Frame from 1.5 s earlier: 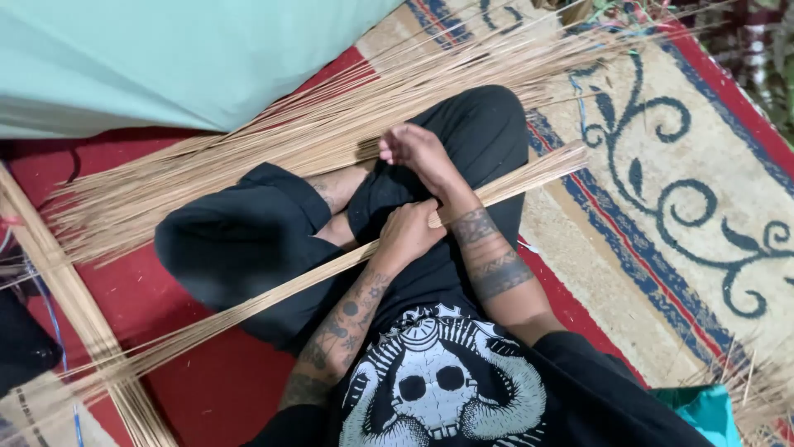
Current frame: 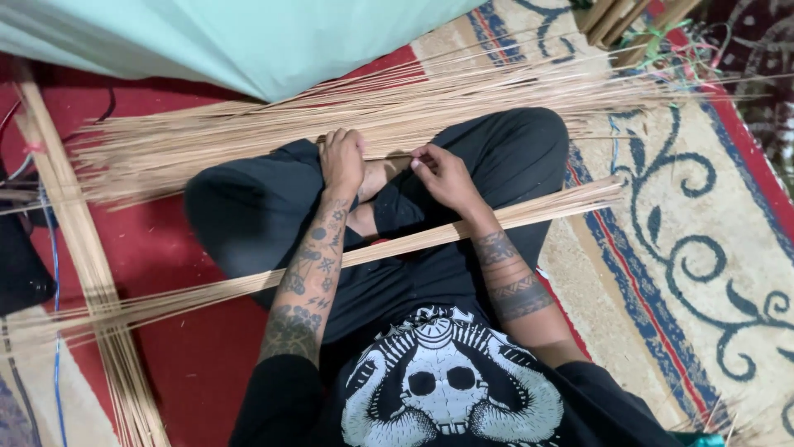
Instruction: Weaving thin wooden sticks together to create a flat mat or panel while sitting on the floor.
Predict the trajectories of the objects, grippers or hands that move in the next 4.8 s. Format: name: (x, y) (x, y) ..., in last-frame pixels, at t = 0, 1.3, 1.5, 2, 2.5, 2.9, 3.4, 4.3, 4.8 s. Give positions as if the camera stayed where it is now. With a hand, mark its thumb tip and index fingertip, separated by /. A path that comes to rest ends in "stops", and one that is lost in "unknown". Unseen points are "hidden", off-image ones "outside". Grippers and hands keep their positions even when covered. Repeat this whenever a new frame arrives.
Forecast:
single thin wooden stick: hidden (273, 110) (262, 108) (254, 109) (371, 142) (468, 127) (518, 125) (260, 136) (308, 198)
left hand: (360, 150)/(359, 151) (291, 108)/(299, 100) (282, 106)/(288, 93) (239, 116)/(245, 113) (407, 141)/(415, 140) (336, 137)/(334, 136) (322, 140)/(332, 142) (332, 131)/(326, 129) (364, 176)/(355, 178)
right hand: (413, 167)/(413, 158) (446, 135)/(440, 127) (432, 148)/(425, 144) (441, 137)/(438, 131) (431, 145)/(429, 125) (514, 120)/(499, 119) (478, 123)/(471, 124) (418, 161)/(417, 146) (459, 131)/(448, 124)

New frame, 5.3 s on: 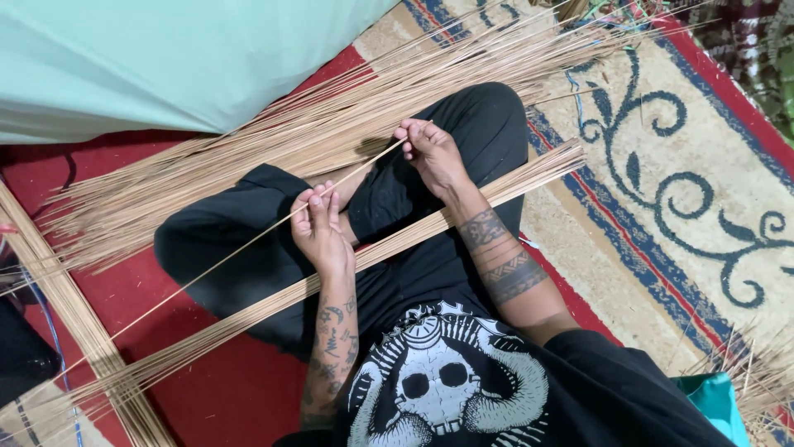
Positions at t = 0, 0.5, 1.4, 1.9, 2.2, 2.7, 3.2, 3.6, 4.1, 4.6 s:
narrow bundle of thin wooden sticks: (310, 286) (310, 286) (310, 286) (310, 286) (310, 286) (310, 286) (310, 286) (349, 266) stops
single thin wooden stick: (254, 240) (256, 237) (322, 196) (337, 192) (353, 184) (293, 219) (344, 243) hidden hidden hidden
left hand: (313, 196)/(310, 191) (304, 198)/(308, 188) (308, 196)/(306, 189) (294, 204)/(295, 196) (255, 225)/(254, 215) (198, 255)/(199, 243) (382, 224)/(394, 214) (458, 231)/(462, 216) (461, 216)/(462, 208) (461, 205)/(462, 201)
right hand: (412, 122)/(403, 123) (394, 133)/(387, 134) (409, 147)/(401, 146) (423, 153)/(416, 150) (478, 127)/(469, 131) (466, 143)/(474, 136) (537, 127)/(559, 105) (605, 141)/(607, 134) (588, 141)/(569, 126) (572, 144)/(575, 129)

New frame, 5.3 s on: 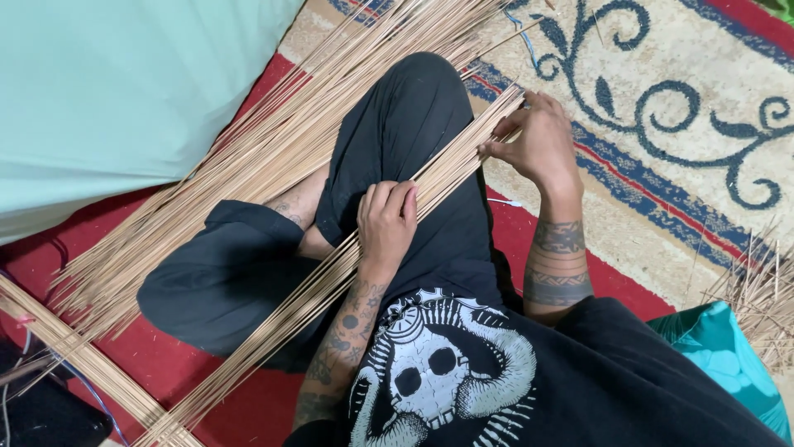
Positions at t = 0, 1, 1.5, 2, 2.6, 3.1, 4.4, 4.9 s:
narrow bundle of thin wooden sticks: (333, 274) (336, 275) (334, 277) (329, 283) (329, 283) (316, 296) (315, 297) (323, 303)
left hand: (417, 188)/(414, 183) (436, 209)/(423, 170) (443, 215)/(423, 168) (444, 215)/(425, 170) (446, 220)/(434, 174) (446, 215)/(432, 169) (424, 231)/(397, 192) (306, 186)/(297, 171)
right hand: (487, 151)/(496, 137) (546, 88)/(534, 82) (562, 82)/(513, 73) (567, 76)/(500, 78) (572, 46)/(501, 52) (537, 52)/(490, 49) (347, 147)/(330, 140) (351, 144)/(342, 145)

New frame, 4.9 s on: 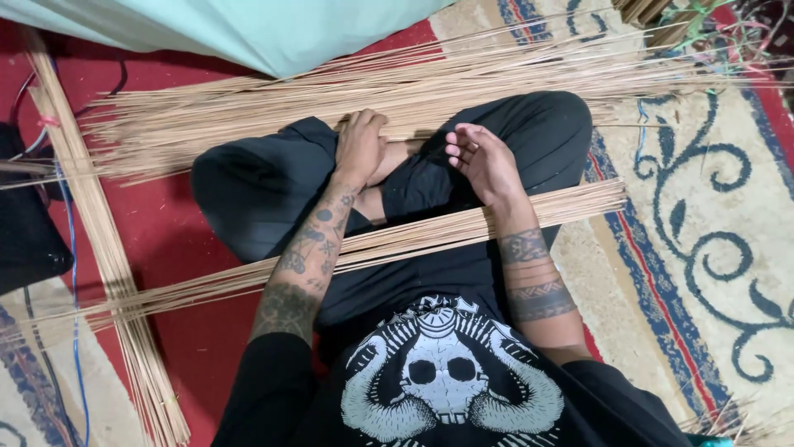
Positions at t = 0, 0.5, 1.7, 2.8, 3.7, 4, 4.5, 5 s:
single thin wooden stick: hidden hidden (313, 99) (244, 171) (249, 154) (286, 143) (335, 145) (406, 135)
left hand: (388, 141)/(388, 123) (390, 143)/(382, 137) (307, 102)/(309, 102) (204, 179)/(208, 167) (349, 147)/(352, 142) (388, 142)/(391, 136) (411, 147)/(418, 140) (384, 148)/(363, 144)
right hand: (470, 130)/(459, 127) (469, 133)/(460, 129) (462, 135)/(455, 131) (447, 162)/(440, 141) (445, 136)/(461, 111) (460, 131)/(454, 109) (450, 136)/(442, 132) (470, 123)/(458, 127)

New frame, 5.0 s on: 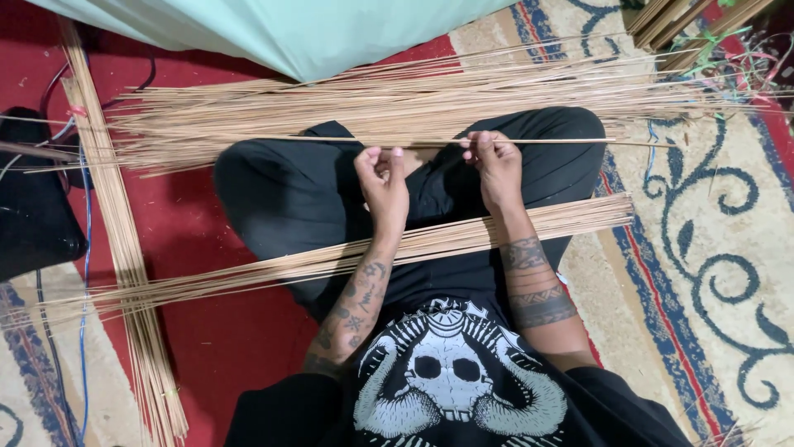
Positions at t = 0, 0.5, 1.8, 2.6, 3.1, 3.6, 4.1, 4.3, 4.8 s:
narrow bundle of thin wooden sticks: (351, 256) (351, 256) (351, 256) (351, 256) (351, 256) (351, 256) (398, 245) (392, 249) (383, 248)
single thin wooden stick: (422, 142) (392, 159) (327, 266) (422, 235) (401, 237) (426, 213) (567, 201) (516, 206) (376, 215)
left hand: (400, 153)/(380, 149) (363, 153)/(362, 146) (344, 183)/(368, 187) (350, 180)/(370, 217) (174, 263)/(192, 255) (434, 200)/(407, 169) (508, 235)/(494, 193) (512, 240)/(490, 195) (513, 243)/(498, 201)
right hand: (484, 131)/(472, 135) (500, 135)/(483, 137) (522, 159)/(503, 161) (495, 169)/(484, 194) (728, 211)/(726, 183) (705, 179)/(682, 167) (705, 188)/(655, 161) (674, 173)/(626, 153) (589, 126)/(546, 117)

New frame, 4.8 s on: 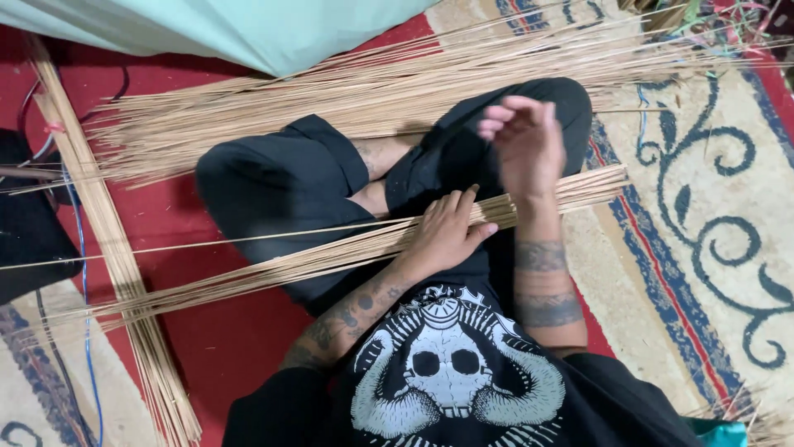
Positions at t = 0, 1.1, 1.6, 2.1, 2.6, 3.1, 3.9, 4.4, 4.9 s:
single thin wooden stick: (310, 231) (285, 264) stops
single thin wooden stick: hidden (359, 112) (256, 152) (207, 199) (255, 184) (272, 175) (281, 186) (287, 186) (306, 189)
left hand: (493, 229)/(476, 187) (354, 104)/(359, 110) (267, 139)/(267, 140) (203, 190)/(206, 190) (324, 202)/(326, 170) (332, 382)/(362, 372) (400, 146)/(401, 144) (394, 150)/(401, 138) (397, 149)/(396, 143)
right hand: (556, 103)/(512, 98) (437, 123)/(429, 123) (431, 125)/(423, 126) (443, 119)/(430, 115) (453, 117)/(443, 116) (458, 110)/(448, 110) (455, 117)/(452, 108) (445, 121)/(443, 113) (442, 120)/(442, 113)

